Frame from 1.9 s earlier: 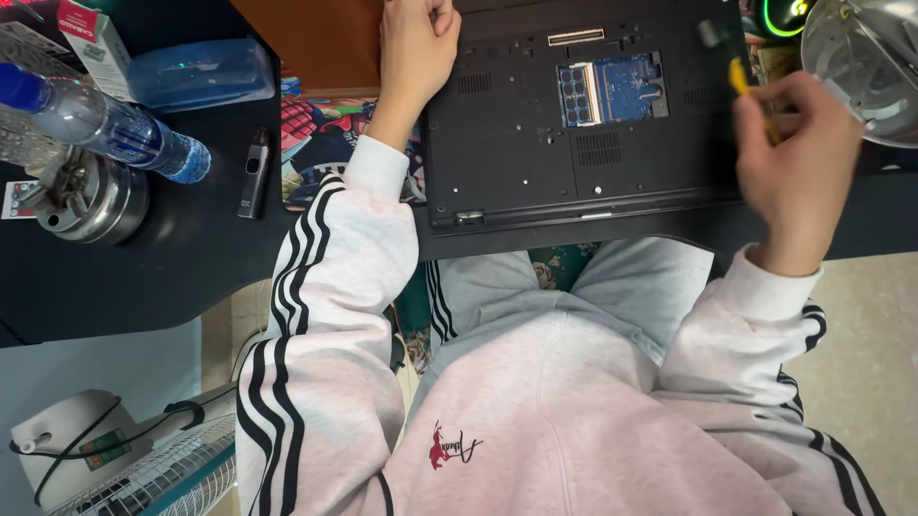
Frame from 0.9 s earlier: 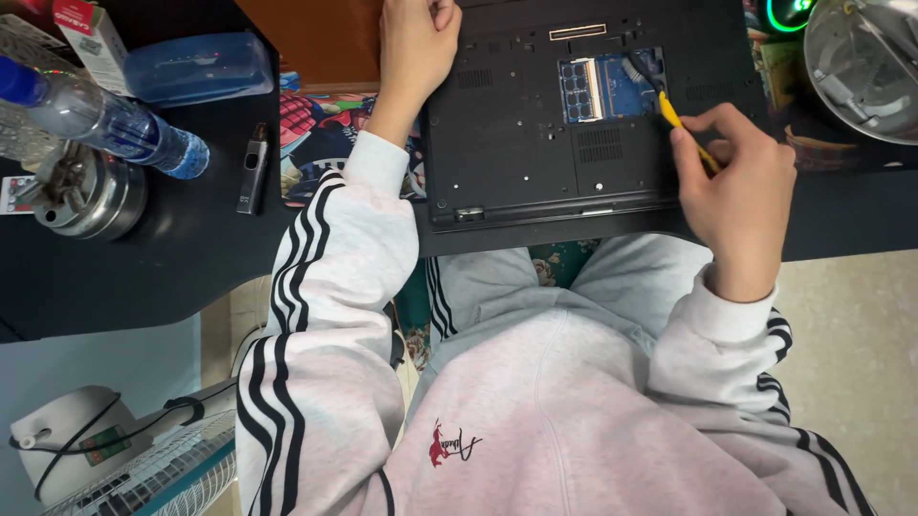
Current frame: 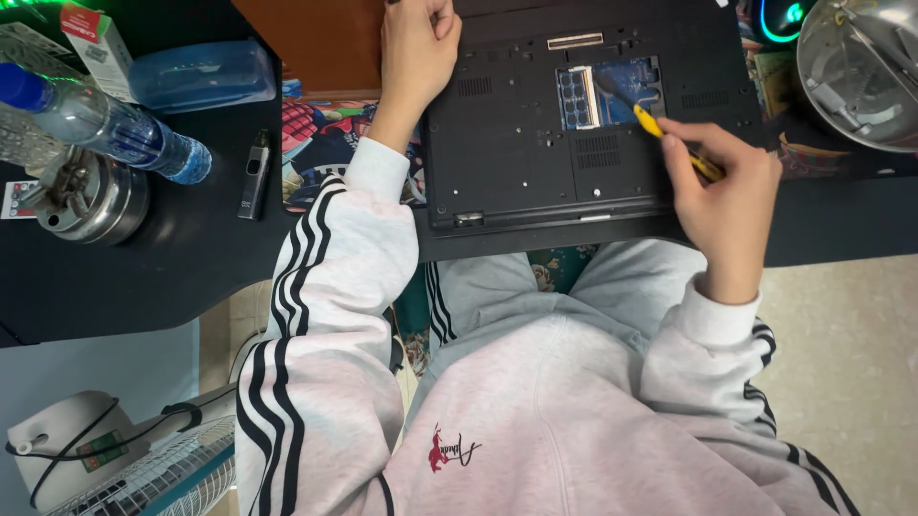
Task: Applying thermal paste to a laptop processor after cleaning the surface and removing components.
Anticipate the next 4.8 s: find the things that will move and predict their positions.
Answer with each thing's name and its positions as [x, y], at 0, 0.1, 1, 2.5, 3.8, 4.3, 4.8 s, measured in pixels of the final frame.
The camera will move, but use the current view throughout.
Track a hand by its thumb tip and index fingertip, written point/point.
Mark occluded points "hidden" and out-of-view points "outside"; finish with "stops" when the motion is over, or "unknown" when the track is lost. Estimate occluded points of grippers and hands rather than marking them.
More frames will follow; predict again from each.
yellow and black toothbrush: [650, 125] [665, 112] [631, 89] [675, 80] [682, 87] [713, 81] [729, 93]
right hand: [670, 135]/[658, 125] [687, 125]/[676, 117] [647, 103]/[636, 98] [695, 93]/[683, 86] [705, 96]/[695, 89] [735, 93]/[722, 85] [749, 106]/[737, 96]

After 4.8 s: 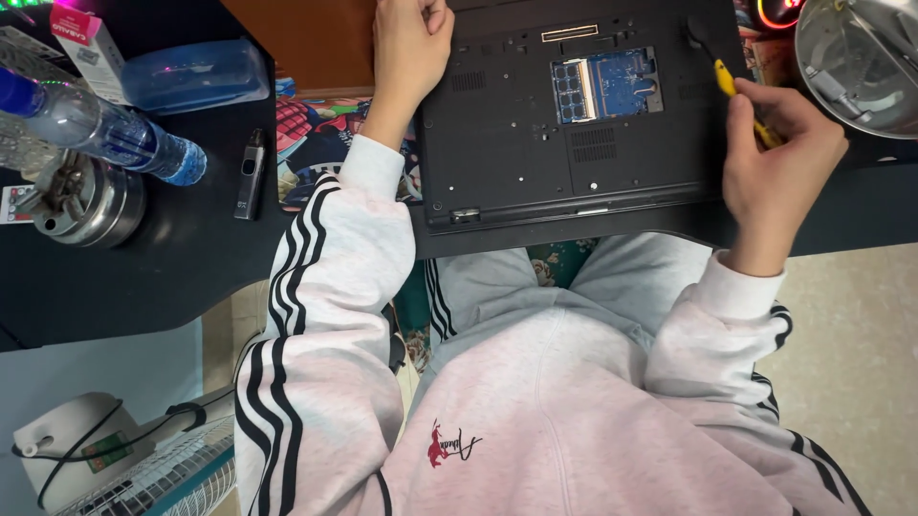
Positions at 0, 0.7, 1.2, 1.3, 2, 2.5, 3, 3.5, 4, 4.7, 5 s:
yellow and black toothbrush: [726, 82] [726, 78] [724, 69] [748, 66] [751, 64] [747, 47] [716, 32] [732, 74] [654, 110] [614, 121] [615, 118]
right hand: [746, 95]/[734, 85] [745, 91]/[736, 83] [743, 83]/[733, 75] [766, 81]/[755, 70] [770, 80]/[759, 71] [764, 61]/[753, 51] [728, 45]/[722, 39] [748, 89]/[741, 78] [673, 124]/[665, 115] [631, 133]/[620, 125] [631, 131]/[621, 122]

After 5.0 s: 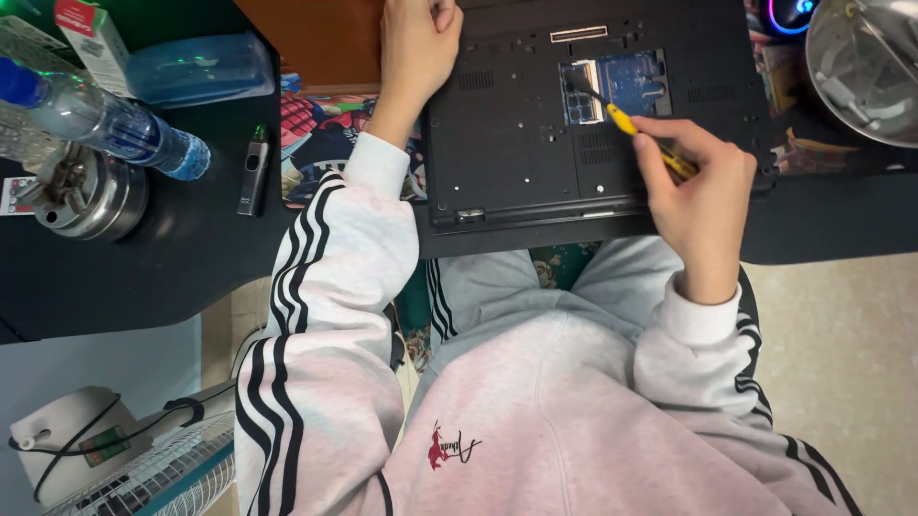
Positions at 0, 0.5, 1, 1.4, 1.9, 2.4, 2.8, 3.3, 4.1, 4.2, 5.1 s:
yellow and black toothbrush: [624, 122] [623, 112] [645, 139] [660, 136] [652, 119] [662, 113] [676, 114] [679, 106] [684, 123] [699, 109] [681, 141]
right hand: [640, 135]/[630, 126] [640, 125]/[630, 116] [665, 147]/[657, 137] [682, 144]/[671, 138] [672, 129]/[661, 121] [682, 124]/[669, 119] [695, 125]/[686, 119] [698, 119]/[688, 116] [702, 133]/[698, 124] [718, 116]/[709, 112] [699, 152]/[694, 141]

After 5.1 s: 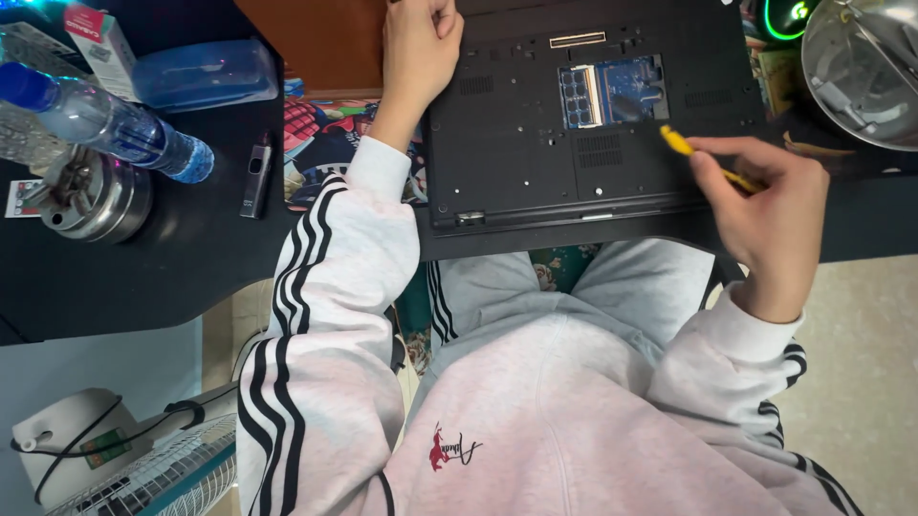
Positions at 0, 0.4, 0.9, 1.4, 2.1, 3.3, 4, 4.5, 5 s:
yellow and black toothbrush: [678, 142] [697, 121] [706, 140] [681, 115] [712, 143] [739, 117] [723, 109] [707, 116] [689, 155]
right hand: [697, 152]/[691, 141] [719, 132]/[712, 123] [726, 149]/[720, 141] [699, 127]/[693, 117] [733, 154]/[726, 146] [757, 130]/[750, 120] [743, 123]/[734, 125] [725, 128]/[719, 120] [708, 167]/[702, 158]

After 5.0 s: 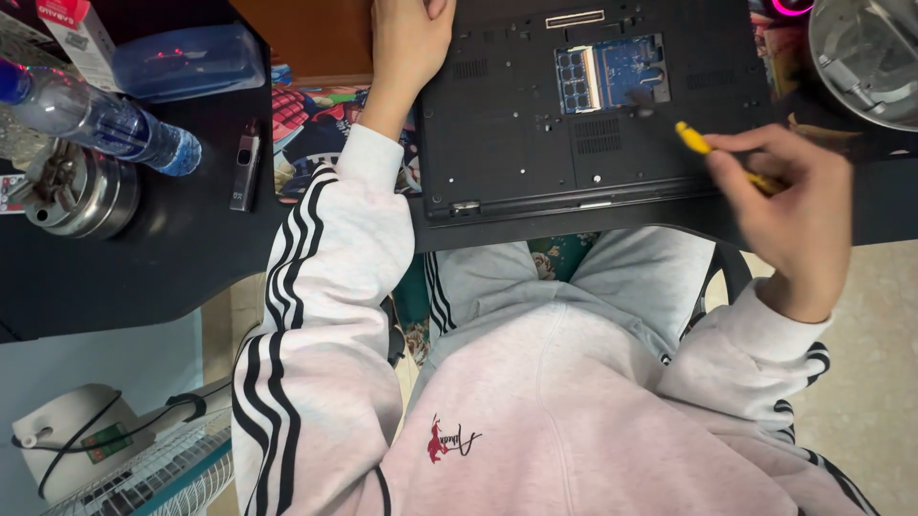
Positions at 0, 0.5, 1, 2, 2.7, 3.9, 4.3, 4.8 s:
yellow and black toothbrush: [694, 140] [662, 164] [694, 174] [723, 166] [760, 185] [820, 196] [808, 150] [731, 176]
right hand: [714, 153]/[707, 144] [680, 180]/[675, 156] [715, 190]/[705, 169] [747, 175]/[741, 160] [788, 184]/[788, 170] [835, 206]/[832, 186] [821, 166]/[828, 147] [749, 191]/[747, 170]

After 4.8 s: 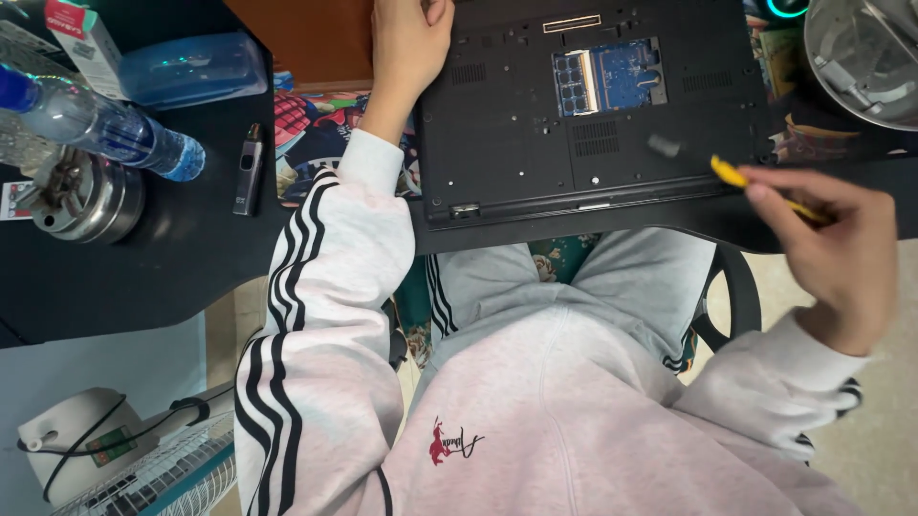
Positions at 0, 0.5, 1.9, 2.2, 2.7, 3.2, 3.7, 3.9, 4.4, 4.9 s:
yellow and black toothbrush: [732, 175] [671, 173] [681, 169] [685, 183] [706, 161] [722, 174] [701, 183] [714, 173] [711, 167] [704, 181]
left hand: [427, 11]/[413, 21] outside/[413, 24] outside/[415, 20] [430, 6]/[415, 20] [431, 0]/[415, 19] outside/[413, 21] [428, 10]/[414, 18] [432, 0]/[415, 20] [429, 6]/[415, 18] [427, 8]/[416, 17]
right hand: [749, 190]/[747, 170] [688, 188]/[678, 167] [700, 188]/[693, 164] [710, 191]/[702, 172] [724, 175]/[719, 158] [740, 192]/[734, 170] [723, 198]/[717, 177] [734, 189]/[729, 169] [731, 183]/[723, 166] [724, 197]/[715, 178]

